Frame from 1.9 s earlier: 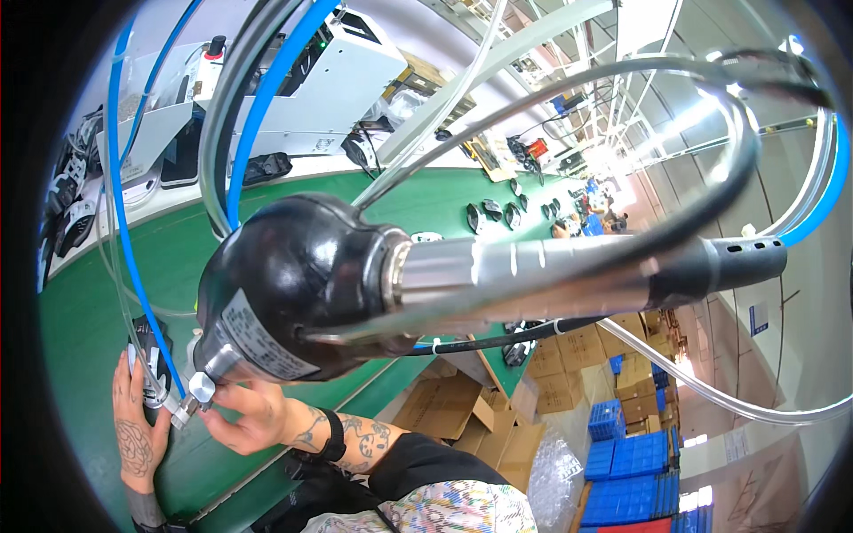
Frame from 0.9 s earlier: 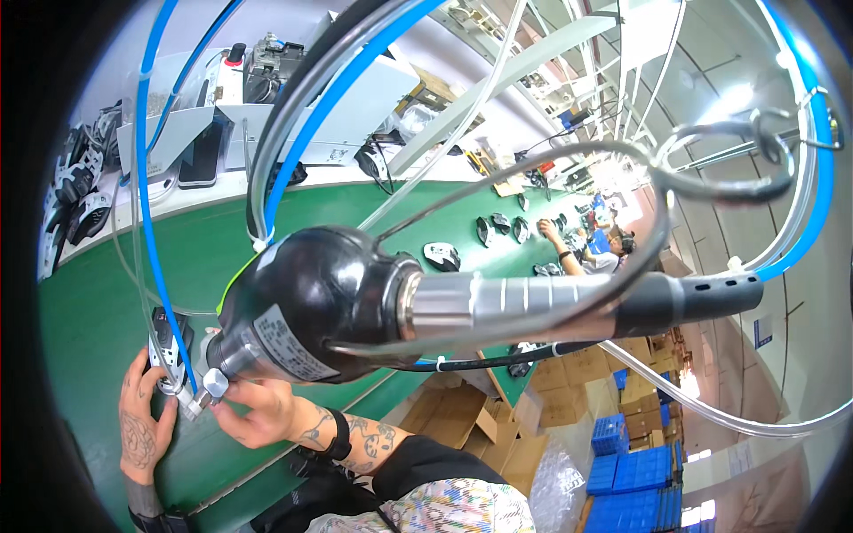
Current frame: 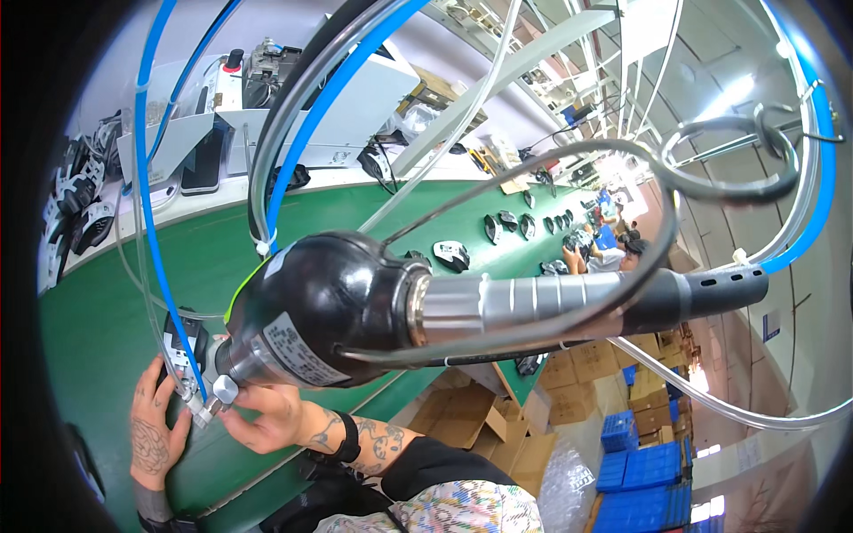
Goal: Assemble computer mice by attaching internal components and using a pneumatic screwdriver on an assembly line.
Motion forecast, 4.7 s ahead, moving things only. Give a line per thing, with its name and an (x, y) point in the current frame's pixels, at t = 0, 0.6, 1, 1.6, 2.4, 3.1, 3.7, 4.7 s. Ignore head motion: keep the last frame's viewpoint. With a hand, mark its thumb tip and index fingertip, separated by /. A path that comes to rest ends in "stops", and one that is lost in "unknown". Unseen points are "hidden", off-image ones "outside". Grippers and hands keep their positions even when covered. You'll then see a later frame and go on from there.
black pneumatic screwdriver: (320, 314) (313, 308) (314, 307) (316, 308) (311, 308) (311, 308) (309, 306) (395, 287)
left hand: (181, 416)/(172, 374) (186, 415)/(180, 378) (192, 417)/(182, 381) (193, 418)/(184, 381) (193, 421)/(187, 382) (195, 420)/(189, 391) (197, 422)/(191, 392) unknown
right hand: (229, 402)/(231, 379) (230, 406)/(231, 387) (231, 406)/(232, 387) (232, 405)/(233, 386) (231, 406)/(234, 389) (232, 407)/(233, 388) (229, 403)/(230, 386) (268, 400)/(290, 337)

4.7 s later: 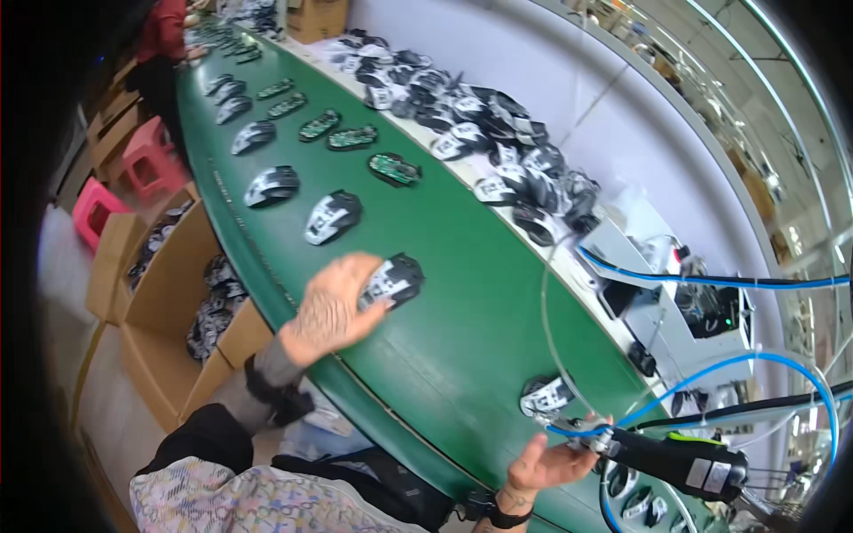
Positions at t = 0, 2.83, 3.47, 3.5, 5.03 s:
black and white mouse: (391, 284) (407, 209) stops
black and white mouse: (332, 216) (341, 214) (358, 135) (357, 139) (369, 165)
black and white mouse: (271, 185) (271, 185) hidden hidden (288, 205)
left hand: (381, 315)/(377, 270) (336, 232)/(341, 195) (359, 159)/(360, 131) (360, 156)/(362, 129) (296, 220)/(303, 182)
right hand: (537, 437)/(601, 431) (548, 419)/(604, 428) (559, 428)/(618, 432) stops

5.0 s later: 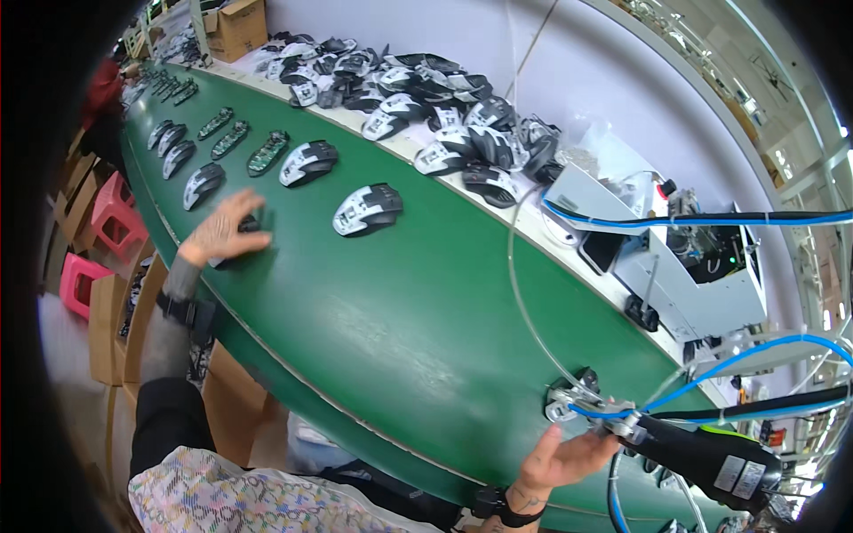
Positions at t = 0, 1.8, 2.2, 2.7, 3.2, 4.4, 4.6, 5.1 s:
black and white mouse: (243, 229) (276, 159) stops
black and white mouse: (203, 185) hidden (240, 129) (244, 133) (241, 138) (245, 154) stops
black and white mouse: (177, 159) (177, 159) (177, 159) (177, 159) (177, 159) (218, 118) (227, 118) (234, 121)
right hand: (560, 431)/(625, 429) (558, 406)/(613, 400) (578, 423)/(635, 424) (587, 424)/(644, 430) (582, 422)/(638, 427) (582, 418)/(642, 438) (583, 423)/(642, 442) (626, 474)/(641, 438)

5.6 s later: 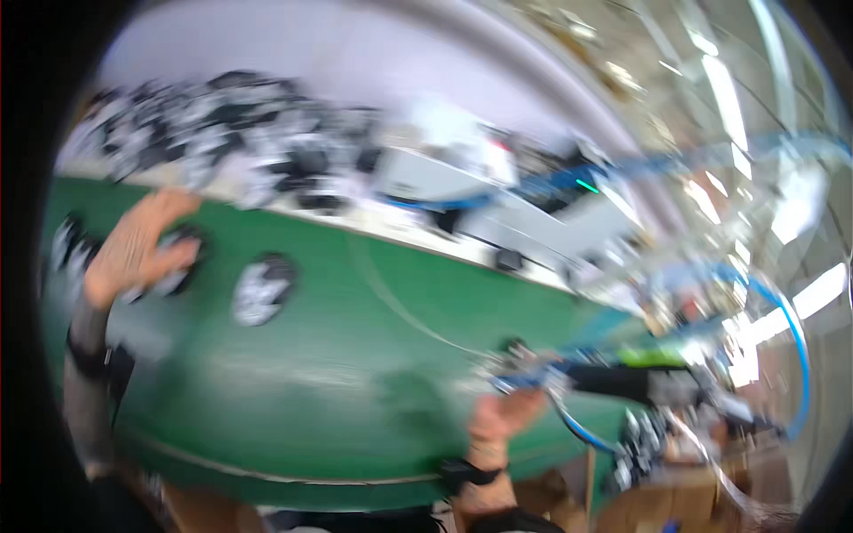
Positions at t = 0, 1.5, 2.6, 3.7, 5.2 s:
black pneumatic screwdriver: (620, 382) (592, 411) (602, 433) (571, 442) (547, 469)
black and white mouse: (263, 288) (361, 378) (366, 381) (337, 369) (343, 380)
left hand: (180, 247)/(186, 193) (353, 353)/(374, 328) (364, 355)/(373, 334) (335, 338)/(344, 312) (332, 345)/(344, 318)
right hand: (505, 392)/(535, 361) (656, 416)/(655, 383) (661, 438)/(662, 410) (644, 455)/(640, 417) (611, 492)/(609, 443)

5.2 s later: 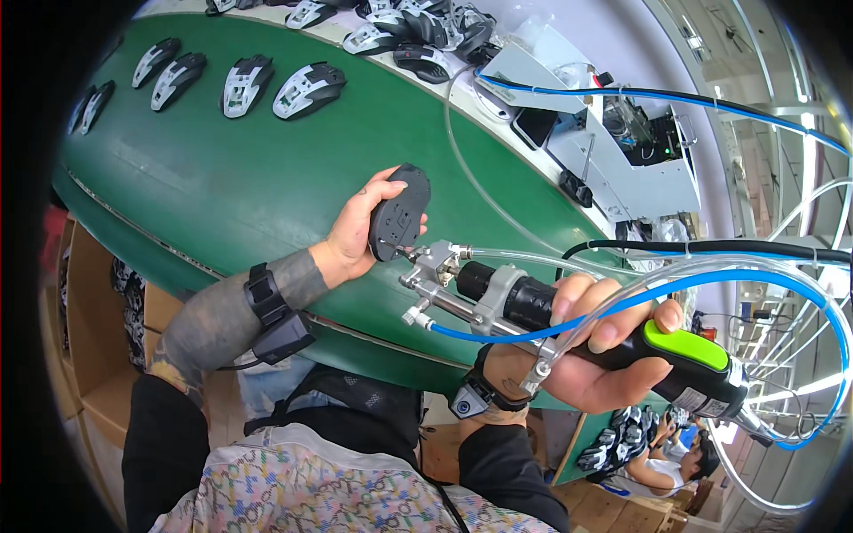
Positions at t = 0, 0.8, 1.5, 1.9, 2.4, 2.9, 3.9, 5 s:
black pneumatic screwdriver: (606, 333) (628, 240) (620, 226) (659, 300) (646, 333) (648, 338) (646, 318) (618, 336)
black and white mouse: (399, 212) (481, 273) stops
black and white mouse: (308, 89) (324, 83) (334, 102) (423, 207) (431, 233) (432, 244) (423, 230) (402, 193)
left hand: (397, 182)/(413, 171) (333, 105)/(340, 76) (324, 117)/(340, 82) (411, 239)/(440, 182) (430, 227)/(449, 195) (433, 228)/(459, 207) (417, 199)/(452, 197) (391, 167)/(417, 152)
right hand: (665, 382)/(677, 312) (578, 229)/(618, 203) (581, 209)/(607, 188) (650, 277)/(657, 253) (683, 358)/(698, 305) (682, 359)/(698, 310) (678, 338)/(691, 289) (661, 371)/(675, 303)

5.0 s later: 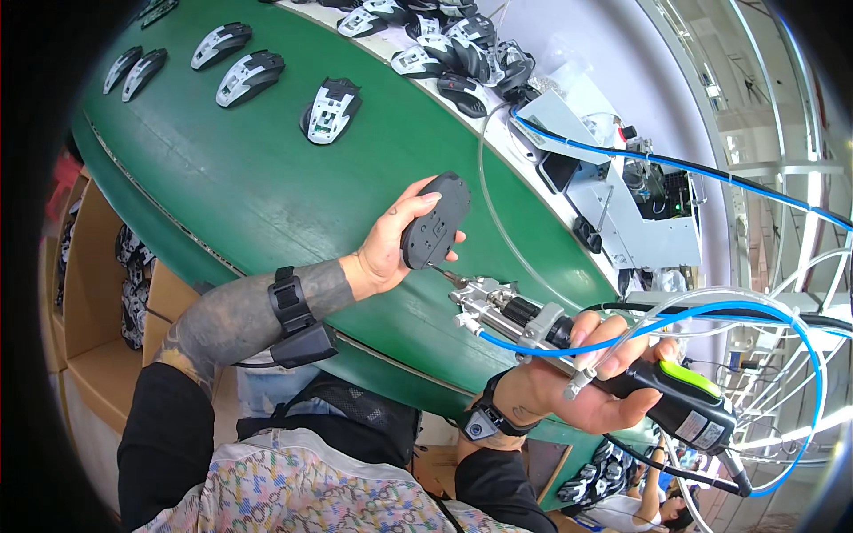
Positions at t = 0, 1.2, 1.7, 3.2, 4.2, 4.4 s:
black pneumatic screwdriver: (624, 373) (620, 379) (640, 370) stops
black and white mouse: (435, 220) (447, 240) (474, 309) stops
black and white mouse: (331, 111) (331, 111) (331, 111) (453, 278) (450, 258) (449, 260)
left hand: (428, 194)/(451, 182) (442, 213)/(454, 206) (424, 167)/(422, 132) (452, 261)/(483, 241) (447, 236)/(479, 218) (445, 243)/(479, 221)
right hand: (658, 405)/(675, 348) (648, 417)/(668, 354) (674, 400)/(684, 339) (674, 410)/(693, 362) stops

